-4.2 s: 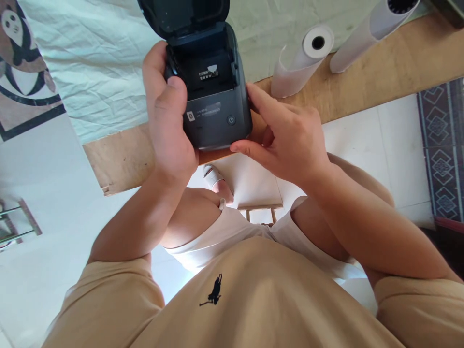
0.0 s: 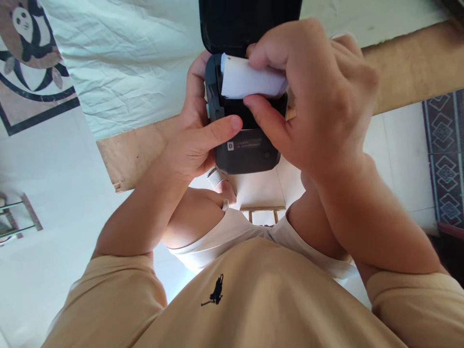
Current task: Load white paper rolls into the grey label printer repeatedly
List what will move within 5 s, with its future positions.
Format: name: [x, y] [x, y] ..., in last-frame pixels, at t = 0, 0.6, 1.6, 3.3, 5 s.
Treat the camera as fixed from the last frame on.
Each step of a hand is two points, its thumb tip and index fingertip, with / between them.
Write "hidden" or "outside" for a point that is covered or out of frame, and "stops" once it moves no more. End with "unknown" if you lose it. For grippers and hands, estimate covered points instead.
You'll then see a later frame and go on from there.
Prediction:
grey label printer: [245, 116] [239, 112] [246, 94] [249, 85] [253, 103]
white paper roll with wide black core: [252, 78] [244, 102] [249, 120] hidden [258, 110]
left hand: [248, 119]/[226, 53] [241, 118]/[229, 60] [251, 141]/[215, 32] [188, 74]/[254, 61] [226, 93]/[252, 69]
right hand: [260, 97]/[254, 62] [292, 110]/[266, 79] [292, 89]/[306, 61] [280, 109]/[286, 141] unknown

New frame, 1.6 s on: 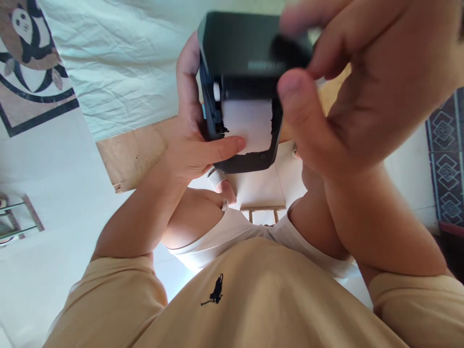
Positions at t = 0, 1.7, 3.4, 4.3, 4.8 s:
grey label printer: [243, 95] [246, 85] [250, 103] [239, 93] [245, 96]
white paper roll with wide black core: [246, 121] hidden [256, 111] hidden hidden
left hand: [248, 142]/[211, 33] [185, 74]/[251, 61] [223, 94]/[249, 69] [199, 67]/[241, 70] [206, 82]/[230, 70]
right hand: [288, 89]/[303, 61] [277, 109]/[285, 141] unknown

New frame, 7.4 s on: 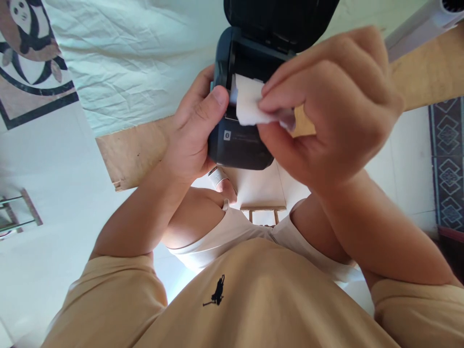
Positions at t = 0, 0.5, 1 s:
grey label printer: [251, 101] [257, 99] [261, 98]
white paper roll with narrow core: [257, 101] [260, 115] [254, 146]
left hand: [217, 80]/[247, 73] [249, 131]/[239, 38] [232, 110]/[238, 53]
right hand: [272, 124]/[269, 113] [327, 87]/[353, 52] [283, 111]/[292, 43]

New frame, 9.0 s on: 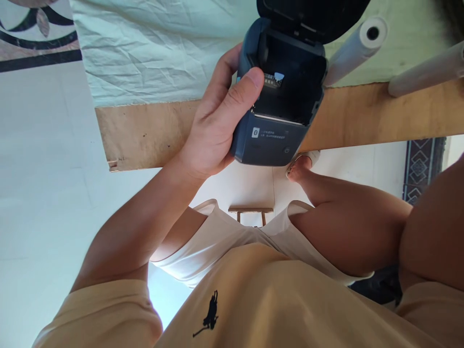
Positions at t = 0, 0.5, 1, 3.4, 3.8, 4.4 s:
grey label printer: [279, 95] [281, 96] [277, 106] [288, 100] [287, 90] [283, 91]
white paper roll with wide black core: [428, 71] hidden hidden [291, 112] [289, 132] [275, 136]
left hand: [255, 69]/[276, 53] [257, 70]/[275, 55] [254, 72]/[270, 52] [281, 128]/[277, 37] [281, 119]/[269, 36] [275, 105]/[269, 72]

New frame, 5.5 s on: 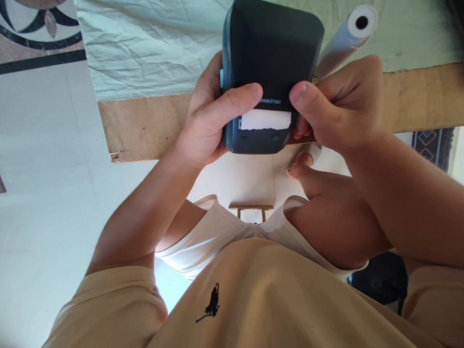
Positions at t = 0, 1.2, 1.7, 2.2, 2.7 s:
left hand: [259, 83]/[257, 69] [259, 85]/[256, 70] [259, 80]/[256, 63] [259, 83]/[258, 66] [257, 83]/[263, 61]

